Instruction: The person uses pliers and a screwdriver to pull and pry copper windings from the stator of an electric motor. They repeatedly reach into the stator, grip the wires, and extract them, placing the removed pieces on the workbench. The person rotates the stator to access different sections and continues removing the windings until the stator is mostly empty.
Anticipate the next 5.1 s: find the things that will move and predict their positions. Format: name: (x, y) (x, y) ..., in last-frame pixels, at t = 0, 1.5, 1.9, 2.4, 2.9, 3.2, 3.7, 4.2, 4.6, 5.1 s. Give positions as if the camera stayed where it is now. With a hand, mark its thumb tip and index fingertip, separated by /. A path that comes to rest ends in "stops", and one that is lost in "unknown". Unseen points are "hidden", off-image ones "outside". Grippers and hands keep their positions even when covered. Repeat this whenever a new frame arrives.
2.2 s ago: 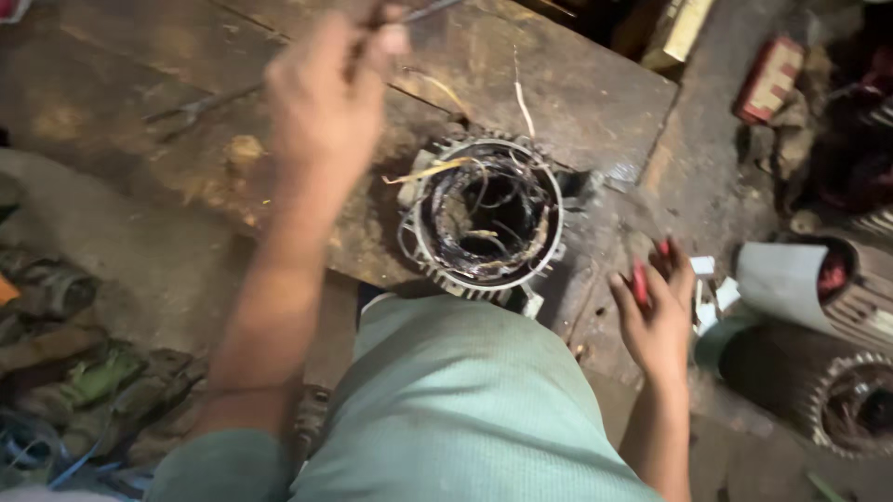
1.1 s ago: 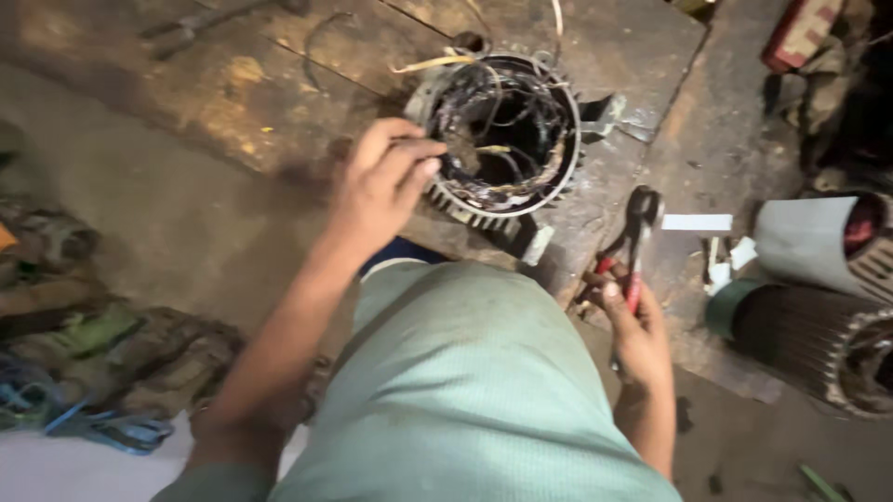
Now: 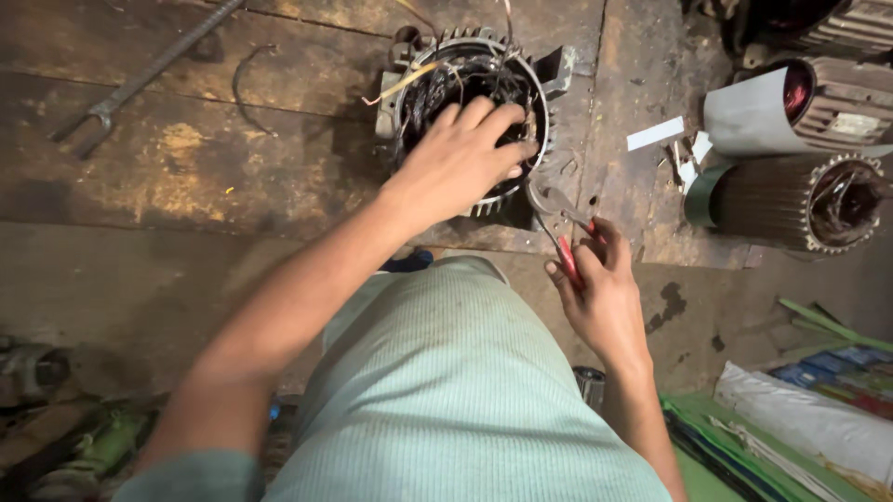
red-handled cutting pliers: (561, 223) (532, 154) (590, 191) (547, 198) (542, 195) (542, 194) (543, 192) (540, 221) (515, 225) (474, 187)
left hand: (519, 168)/(529, 141) (495, 121)/(467, 122) (499, 145)/(474, 132) (499, 154)/(479, 147) (497, 167)/(478, 155) (497, 150)/(478, 144) (497, 156)/(479, 145) (477, 158)/(473, 135) (474, 147)/(465, 123) (468, 153)/(462, 132)
right hand: (550, 267)/(572, 256) (579, 191)/(588, 162) (587, 246)/(607, 247) (559, 240)/(578, 242) (552, 235)/(573, 240) (538, 244)/(550, 249) (564, 239)/(588, 227) (546, 278)/(554, 263) (520, 284)/(536, 276) (483, 237)/(497, 237)

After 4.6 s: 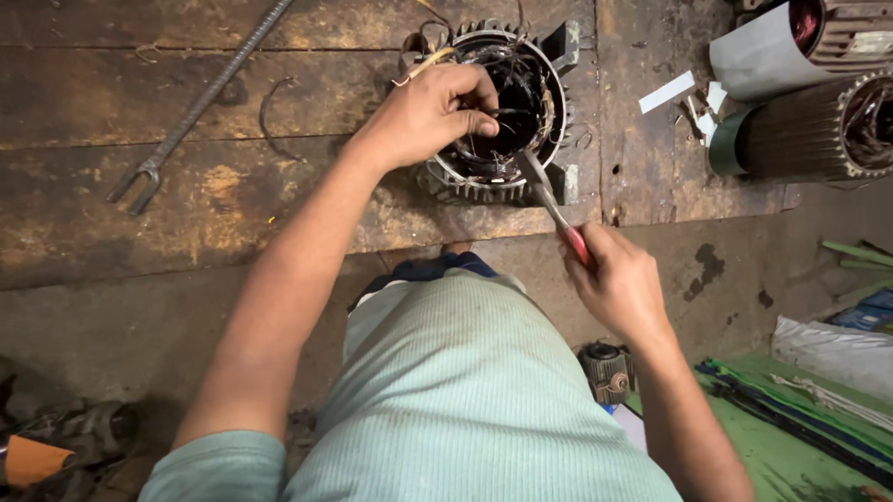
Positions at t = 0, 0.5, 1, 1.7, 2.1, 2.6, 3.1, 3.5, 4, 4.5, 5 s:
red-handled cutting pliers: (548, 199) (503, 168) (501, 172) (570, 175) (551, 106) (524, 74) (529, 93) (535, 116) (543, 115) (538, 107) (626, 108)
short curved dark wire piece: (505, 112) (505, 120) (496, 106) (498, 67) (474, 89) (472, 92) (467, 93) (482, 152) (402, 148) (333, 145) (333, 145)
bunch of yellow and pink lead wires: (433, 60) (433, 60) (433, 60) (433, 60) (433, 60) (433, 60) (433, 60) (433, 60) (433, 60) (433, 60) (453, 86)
left hand: (497, 130)/(484, 109) (493, 135)/(483, 117) (490, 124)/(477, 101) (498, 52)/(495, 60) (468, 85)/(472, 90) (468, 81)/(471, 84) (461, 74)/(463, 75) (482, 147)/(483, 139) (276, 81)/(236, 94) (491, 111)/(467, 107) (488, 140)/(478, 135)
right hand: (563, 255)/(578, 245) (520, 215)/(534, 212) (537, 228)/(546, 198) (585, 233)/(591, 214) (583, 136)/(614, 147) (569, 87)/(552, 35) (591, 72)/(597, 41) (613, 122)/(610, 108) (624, 113)/(623, 111) (614, 122)/(620, 116) (677, 161)/(661, 146)

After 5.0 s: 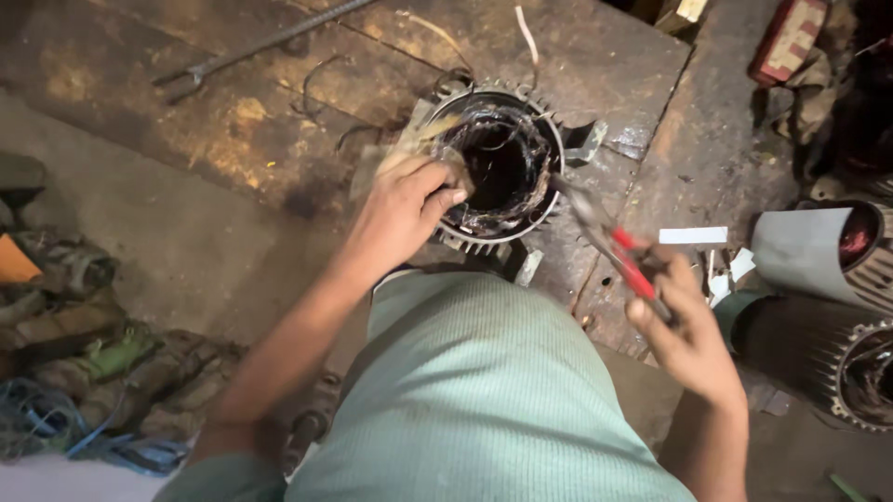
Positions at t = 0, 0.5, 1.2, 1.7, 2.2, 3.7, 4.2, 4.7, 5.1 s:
red-handled cutting pliers: (600, 230) (532, 222) (514, 219) (520, 222) (598, 231) (612, 224) (605, 180) (593, 179) (584, 190)
bunch of yellow and pink lead wires: (435, 130) (437, 143) (444, 136) (436, 107) (430, 118) (503, 153) (499, 156) (492, 156) (487, 154)
left hand: (458, 193)/(451, 184) (471, 184)/(462, 175) (490, 178)/(478, 172) (482, 166)/(475, 159) (422, 157)/(419, 137) (532, 171)/(522, 149) (542, 140)/(526, 133) (541, 144)/(527, 140) (536, 142)/(519, 140)
right hand: (620, 304)/(618, 282) (561, 285)/(573, 268) (546, 280)/(550, 260) (553, 276)/(568, 238) (585, 288)/(581, 272) (620, 282)/(646, 281) (642, 251)/(647, 240) (647, 241)/(646, 225) (628, 273)/(653, 196)

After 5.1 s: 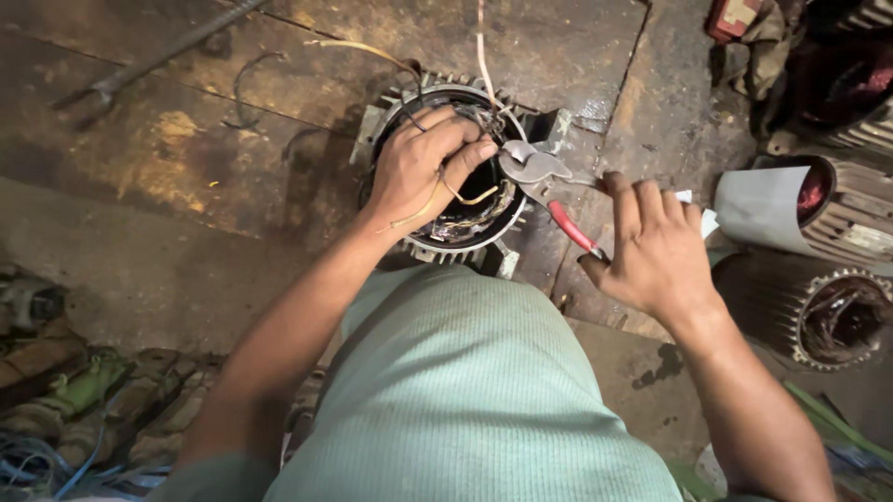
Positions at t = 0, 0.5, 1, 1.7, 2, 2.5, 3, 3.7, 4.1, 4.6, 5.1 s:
red-handled cutting pliers: (547, 179) (516, 214) (512, 227) (605, 229) (508, 190) (467, 160) (463, 167) (499, 204) (448, 174) (437, 174) (448, 175)
bunch of yellow and pink lead wires: (442, 170) (384, 170) (356, 169) (374, 176) (350, 171) (358, 169) (359, 174) (332, 173) (345, 180) (353, 179) (325, 186)
left hand: (493, 146)/(475, 143) (439, 157)/(421, 133) (410, 147)/(395, 142) (424, 156)/(406, 147) (393, 138)/(374, 142) (408, 153)/(395, 157) (400, 151)/(388, 161) (376, 136)/(360, 155) (386, 144)/(362, 164) (396, 141)/(373, 159) (367, 143)/(362, 159)
right hand: (597, 259)/(615, 181) (567, 271)/(575, 251) (549, 266)/(553, 247) (604, 299)/(618, 297) (554, 241)/(564, 230) (513, 205)/(516, 199) (531, 203)/(526, 184) (544, 256)/(548, 234) (516, 212)/(521, 213) (497, 217)/(487, 211) (520, 206)/(522, 175)

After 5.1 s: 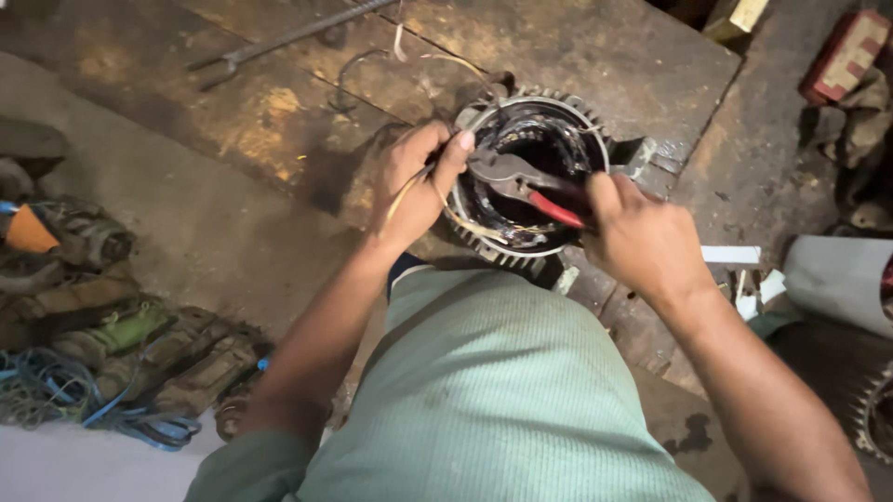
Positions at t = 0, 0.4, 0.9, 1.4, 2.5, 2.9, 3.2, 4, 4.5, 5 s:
red-handled cutting pliers: (527, 184) (633, 253) (679, 302) (642, 309) (558, 248) (538, 228) (519, 211) (507, 197) (559, 219) (608, 228)
bunch of yellow and pink lead wires: (430, 165) (341, 133) (283, 56) (293, 105) stops
dark wire piece with copper tip: hidden hidden hidden (446, 205) (455, 202) (449, 205) (450, 210) (447, 203) (437, 188) (473, 149)
left hand: (466, 137)/(455, 153) (367, 78)/(371, 91) (300, 48)/(274, 36) (241, 50)/(243, 7) (433, 236)/(443, 227) (438, 240)/(440, 226) (438, 237)/(443, 224) (436, 235)/(441, 222) (407, 223)/(409, 211) (442, 122)/(436, 108)
right hand: (593, 225)/(602, 194) (642, 302)/(675, 295) (633, 339)/(638, 338) (597, 336)/(598, 328) (589, 311)/(601, 307) (608, 270)/(576, 252) (615, 269)/(579, 258) (595, 219)/(512, 198) (662, 228)/(614, 179) (569, 306)/(577, 285)

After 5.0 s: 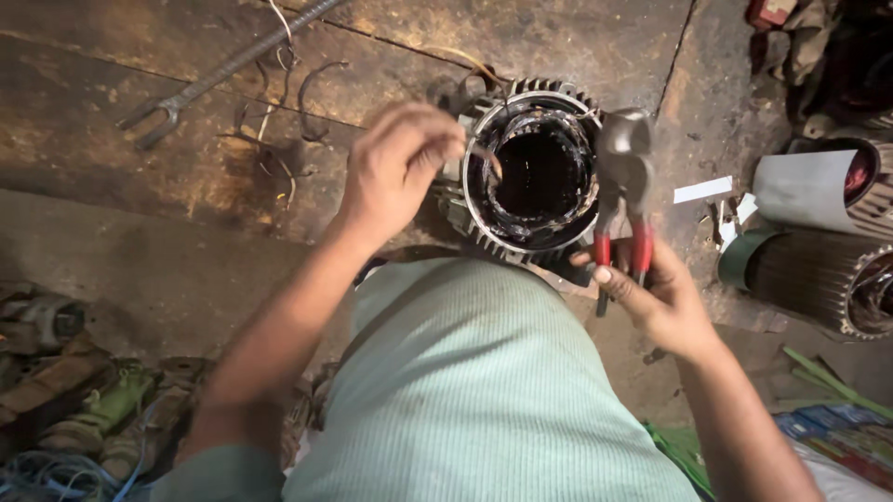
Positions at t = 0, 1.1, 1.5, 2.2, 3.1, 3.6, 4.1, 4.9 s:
red-handled cutting pliers: (624, 202) (539, 121) (547, 136) (539, 139) (536, 142) (541, 140) (561, 142) (640, 117)
dark wire piece with copper tip: (474, 151) (545, 58) (574, 66) (486, 72) (261, 87) hidden hidden hidden
left hand: (466, 145)/(456, 131) (511, 52)/(500, 40) (539, 60)/(529, 57) (458, 78)/(453, 67) (267, 95)/(243, 81) (468, 152)/(471, 102) (492, 104)/(498, 97) (517, 86)/(511, 78)
right hand: (603, 281)/(605, 260) (584, 195)/(572, 158) (597, 193)/(596, 161) (598, 182)/(600, 108) (598, 165)/(617, 158) (607, 158)/(619, 146) (592, 139)/(611, 128) (669, 181)/(666, 146)

